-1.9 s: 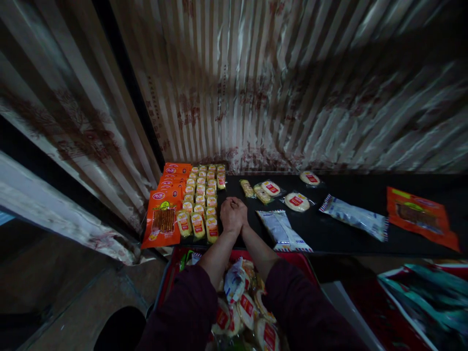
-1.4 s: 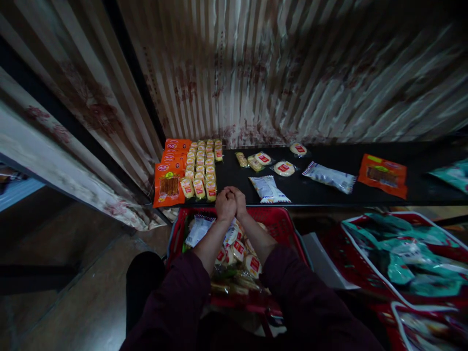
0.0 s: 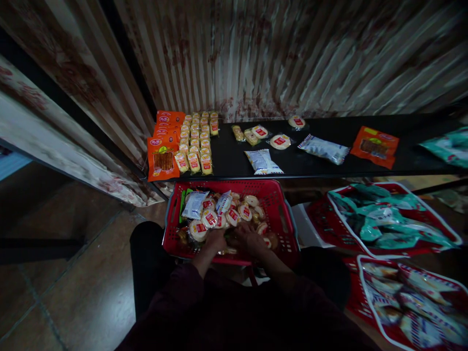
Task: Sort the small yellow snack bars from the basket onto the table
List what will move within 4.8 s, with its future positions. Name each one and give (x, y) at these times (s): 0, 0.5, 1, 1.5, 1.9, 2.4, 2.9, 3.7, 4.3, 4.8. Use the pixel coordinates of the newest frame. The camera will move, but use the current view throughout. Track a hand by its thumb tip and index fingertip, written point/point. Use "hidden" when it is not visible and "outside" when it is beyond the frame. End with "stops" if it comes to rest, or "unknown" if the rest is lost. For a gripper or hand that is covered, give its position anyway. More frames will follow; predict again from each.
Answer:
small yellow snack bar with red label: hidden hidden hidden (216, 235) (219, 225) (215, 222) (211, 226) (215, 227) stops
left hand: (225, 241)/(227, 235) (220, 242)/(223, 242) (212, 242)/(214, 245) (212, 234)/(213, 231) (213, 224)/(213, 221) (209, 221)/(206, 220) (209, 222)/(208, 213) (211, 230)/(208, 219) (215, 230)/(208, 225) (220, 231)/(212, 230)
right hand: (241, 242)/(235, 232) (234, 234)/(230, 229) unknown

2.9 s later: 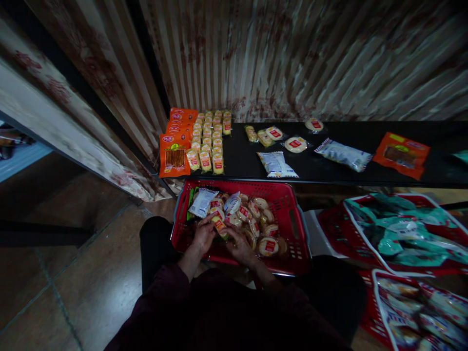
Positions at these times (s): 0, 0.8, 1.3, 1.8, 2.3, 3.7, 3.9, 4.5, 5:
left hand: (217, 222)/(216, 213) (219, 230)/(216, 219) (223, 231)/(215, 225) (228, 232)/(220, 230) (226, 229)/(219, 230) (221, 231)/(222, 225) stops
right hand: (227, 242)/(220, 233) (233, 227)/(232, 223) (236, 226)/(236, 221) (231, 228)/(230, 222) (226, 232)/(226, 222) (227, 231)/(227, 221) (226, 232)/(225, 220) stops

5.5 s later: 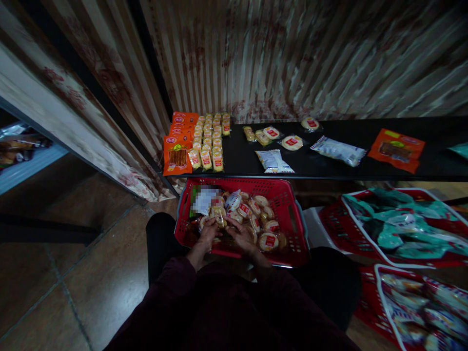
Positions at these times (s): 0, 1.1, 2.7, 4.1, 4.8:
small yellow snack bar with red label: (221, 218) (226, 216) (232, 213) (238, 162) (239, 150)
left hand: (221, 222)/(222, 220) (224, 223)/(224, 218) (229, 221)/(229, 212) (234, 176)/(236, 165) (235, 161)/(236, 153)
right hand: (227, 227)/(223, 218) (227, 223)/(226, 215) (234, 218)/(234, 211) (241, 171)/(241, 164) (240, 158)/(242, 152)

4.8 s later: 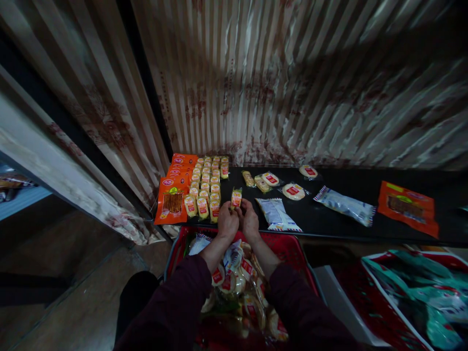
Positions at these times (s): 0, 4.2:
small yellow snack bar with red label: (236, 199) (224, 178)
left hand: (232, 212)/(233, 202) (233, 185)/(235, 184)
right hand: (238, 208)/(239, 200) (233, 189)/(229, 182)

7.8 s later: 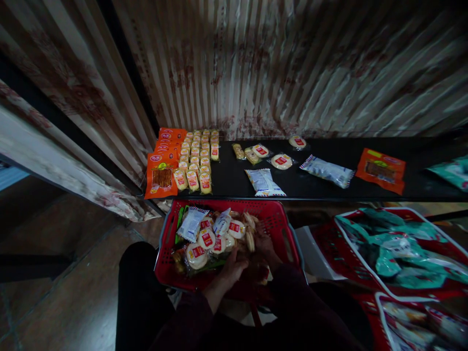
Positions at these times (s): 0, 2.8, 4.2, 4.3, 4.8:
left hand: (246, 265)/(240, 247) (222, 254)/(220, 242) (223, 250)/(219, 242) stops

